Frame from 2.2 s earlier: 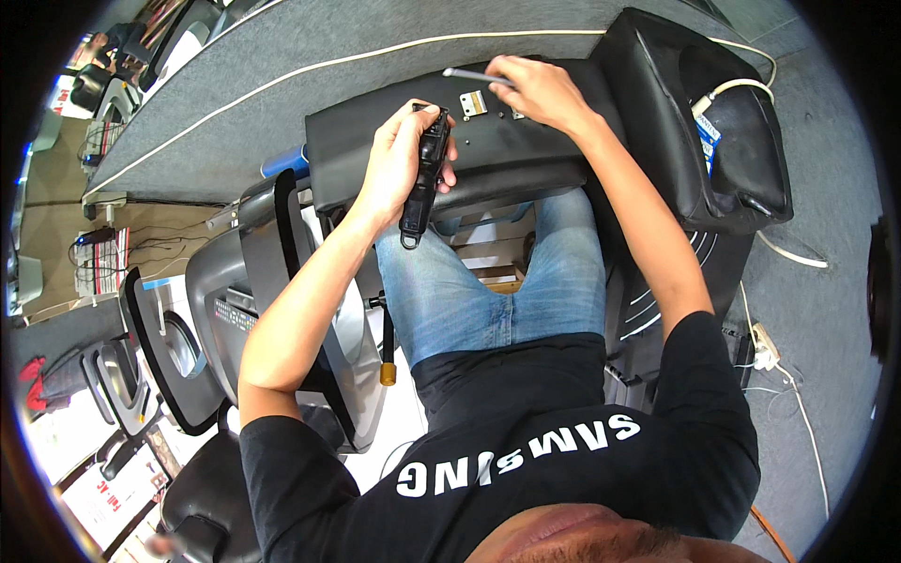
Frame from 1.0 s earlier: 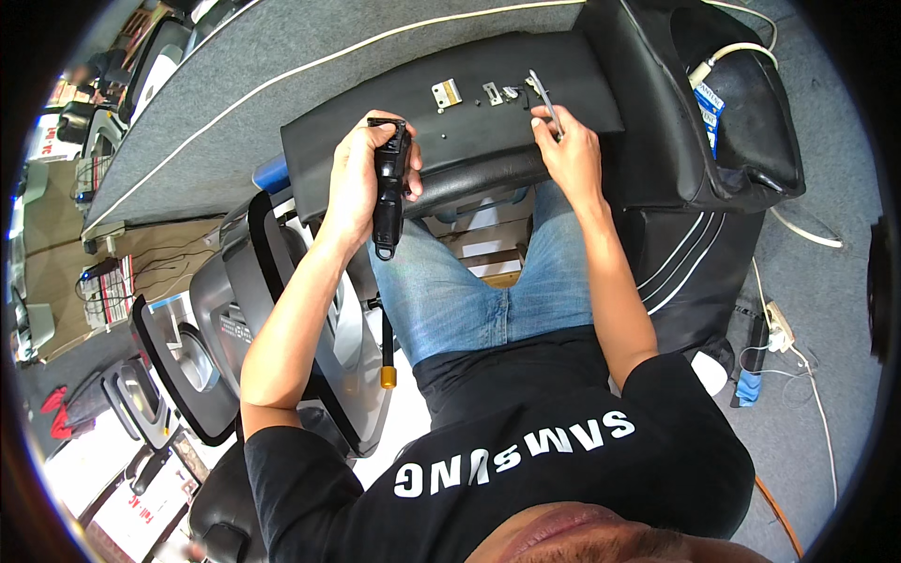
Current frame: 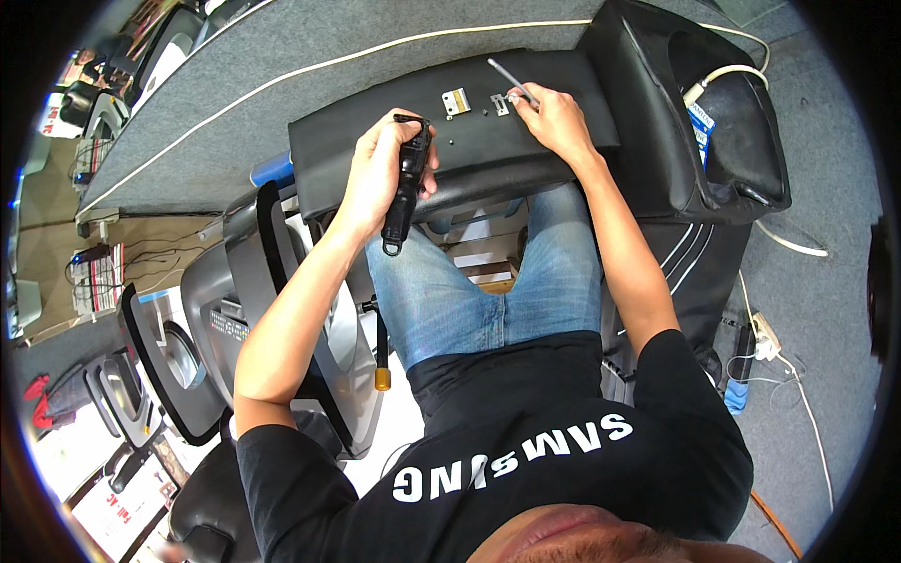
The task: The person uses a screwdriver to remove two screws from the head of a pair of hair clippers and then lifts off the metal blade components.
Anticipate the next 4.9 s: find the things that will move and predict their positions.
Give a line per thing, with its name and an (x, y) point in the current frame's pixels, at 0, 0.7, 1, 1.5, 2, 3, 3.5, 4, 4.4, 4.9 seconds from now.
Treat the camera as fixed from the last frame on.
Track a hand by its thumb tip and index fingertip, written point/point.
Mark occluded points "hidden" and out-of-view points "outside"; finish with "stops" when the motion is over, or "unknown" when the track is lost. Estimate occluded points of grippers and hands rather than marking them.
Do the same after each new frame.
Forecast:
black hair clipper body: (407, 183) (411, 179) (415, 184) (421, 214) (424, 218) (421, 213) (422, 215) (424, 214) (426, 222) (438, 199)
green-handled screwdriver: (529, 97) (546, 106) (546, 108) (513, 158) (511, 154) (497, 145) (499, 155) (509, 144) (503, 145) (518, 142)
small white plastic clipper part: (514, 94) (513, 105) (511, 104) (460, 158) (466, 163) (456, 153) (452, 148) (460, 153) (460, 162) (465, 148)
left hand: (408, 125)/(429, 135) (385, 100)/(439, 132) (399, 103)/(443, 140) (439, 128)/(469, 168) (454, 145)/(473, 173) (451, 149)/(450, 163) (454, 147)/(447, 169) (443, 134)/(451, 162) (451, 141)/(460, 169) (455, 175)/(451, 146)
right hand: (517, 100)/(517, 95) (518, 101)/(521, 107) (512, 101)/(513, 105) (473, 168)/(472, 151) (482, 169)/(475, 151) (460, 158)/(468, 153) (458, 164)/(464, 163) (464, 162)/(472, 159) (466, 168)/(474, 157) (472, 157)/(479, 148)

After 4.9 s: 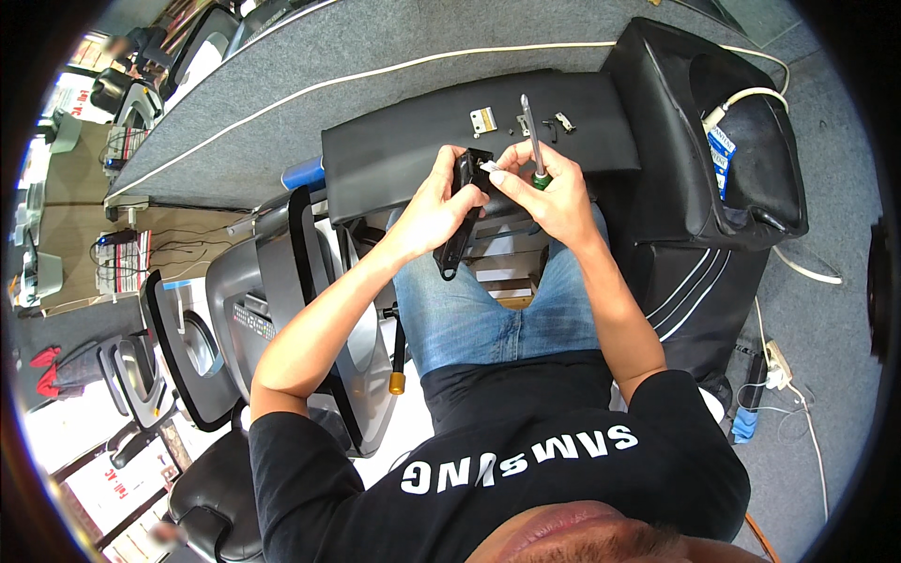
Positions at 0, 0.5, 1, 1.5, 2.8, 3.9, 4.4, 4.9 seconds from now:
black hair clipper body: (462, 214) (469, 189) (470, 194) (459, 207) (455, 216) (454, 212) (459, 210) (458, 194)
green-handled screwdriver: (539, 163) (533, 184) (533, 183) (529, 178) (526, 169) (518, 170) (516, 173) (526, 201)
small white plastic clipper part: (489, 166) (487, 175) (490, 176) (483, 174) (469, 169) (462, 165) (464, 167) (471, 194)
left hand: (479, 192)/(476, 164) (478, 199)/(471, 153) (479, 201)/(475, 156) (487, 186)/(479, 163) (465, 172)/(474, 170) (455, 166)/(467, 161) (456, 172)/(466, 159) (466, 197)/(461, 158)
right hand: (495, 175)/(503, 167) (495, 188)/(500, 169) (498, 185)/(508, 167) (497, 180)/(502, 168) (481, 172)/(488, 162) (472, 174)/(472, 150) (474, 173)/(477, 155) (476, 195)/(483, 164)

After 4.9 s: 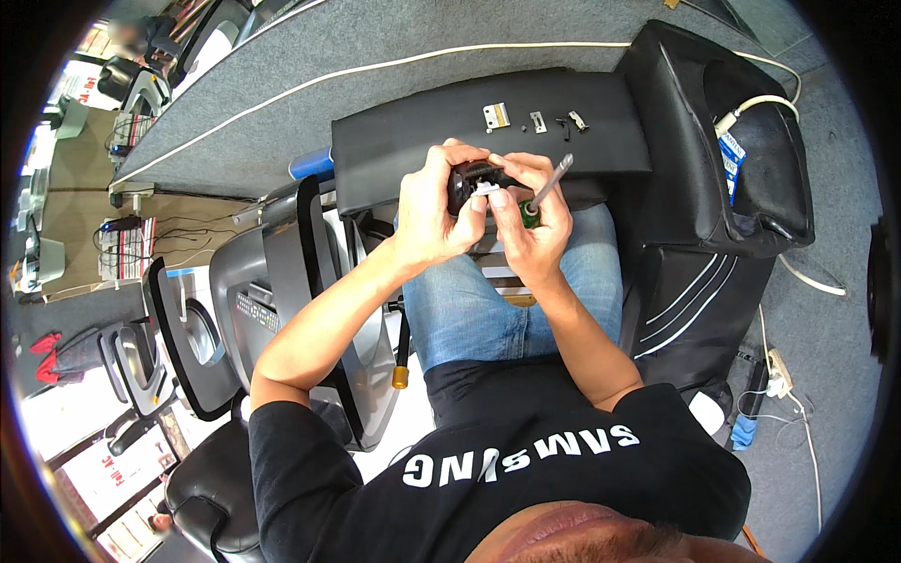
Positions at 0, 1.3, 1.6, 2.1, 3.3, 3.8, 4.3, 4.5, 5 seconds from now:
black hair clipper body: (470, 189) (472, 215) (468, 220) (470, 223) (474, 222) (473, 209) stops
green-handled screwdriver: (539, 198) (545, 184) (541, 180) (544, 178) (543, 175) (537, 179) stops
small white plastic clipper part: (484, 189) (479, 157) (481, 158) (489, 165) (488, 163) (481, 170) (482, 175) stops
left hand: (478, 192)/(475, 153) (474, 162)/(488, 164) (473, 157)/(488, 168) (472, 149)/(497, 173) (479, 166)/(493, 170) (473, 169)/(480, 159) (476, 179)/(482, 161) stops
right hand: (489, 190)/(497, 159) (502, 169)/(502, 152) (494, 169)/(496, 157) (499, 169)/(503, 163) (499, 170)/(502, 166) (489, 186)/(498, 157) stops

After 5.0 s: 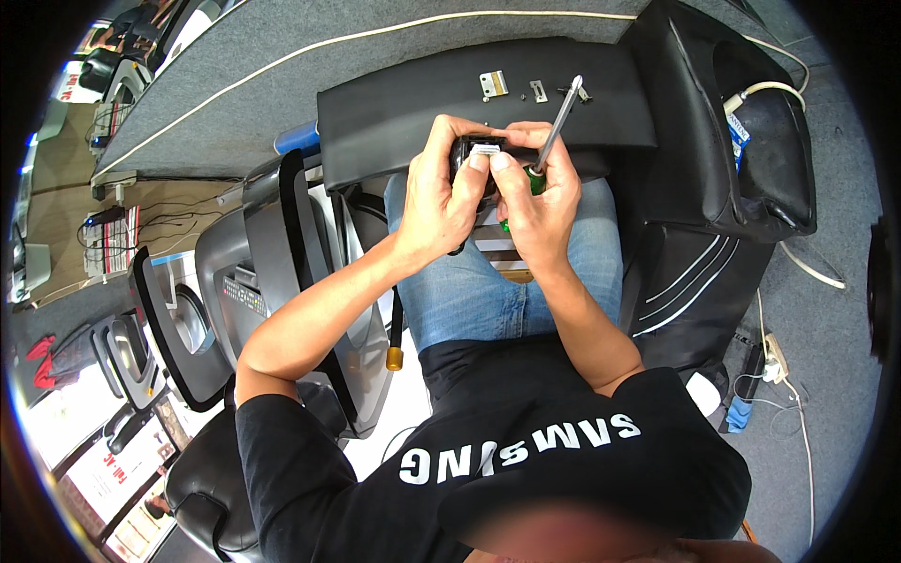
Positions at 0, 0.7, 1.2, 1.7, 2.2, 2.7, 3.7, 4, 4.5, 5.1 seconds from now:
black hair clipper body: (477, 184) (473, 176) (495, 165) (437, 171) (433, 172) (435, 169) (450, 172) stops
green-handled screwdriver: (543, 155) (544, 157) (557, 162) (576, 153) (475, 88) (579, 93) (514, 78) (516, 73) (534, 71) (595, 91)
small white plastic clipper part: (484, 149) (484, 151) (485, 159) (410, 100) (406, 98) (410, 98) (434, 99) stops
left hand: (478, 151)/(485, 134) (484, 155)/(482, 135) (483, 157)/(478, 132) (405, 104)/(442, 109) (396, 103)/(433, 113) (408, 103)/(441, 110) (428, 102)/(460, 113) stops
right hand: (492, 159)/(503, 138) (492, 160)/(503, 138) (523, 159)/(513, 143) (561, 128)/(556, 128) (458, 128)/(475, 59) (556, 93)/(569, 102) (500, 87)/(514, 86) (492, 84)/(514, 81) (520, 73)/(531, 76) (581, 88)/(587, 90)

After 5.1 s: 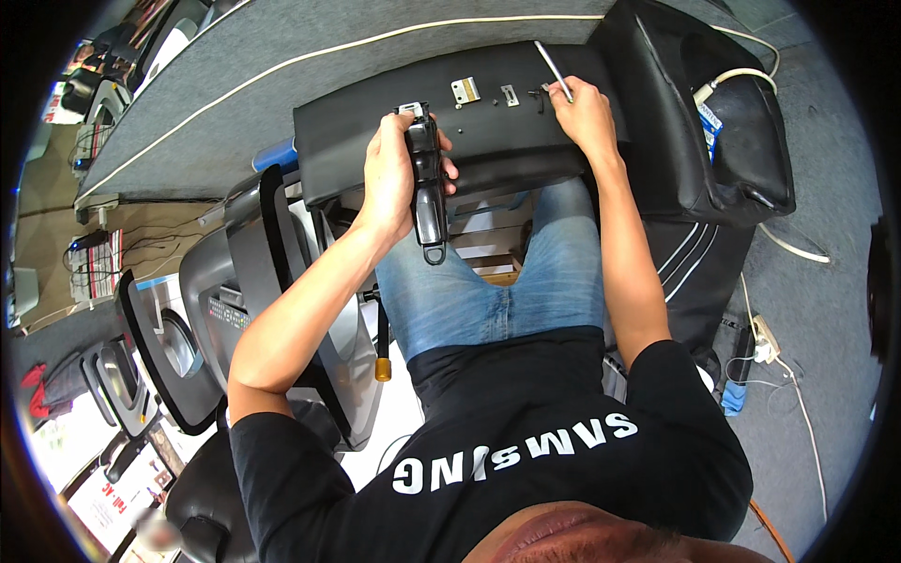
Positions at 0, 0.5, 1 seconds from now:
green-handled screwdriver: (566, 91) (573, 106) (525, 128)
right hand: (552, 89)/(558, 92) (560, 102)/(564, 104) (495, 120)/(490, 118)

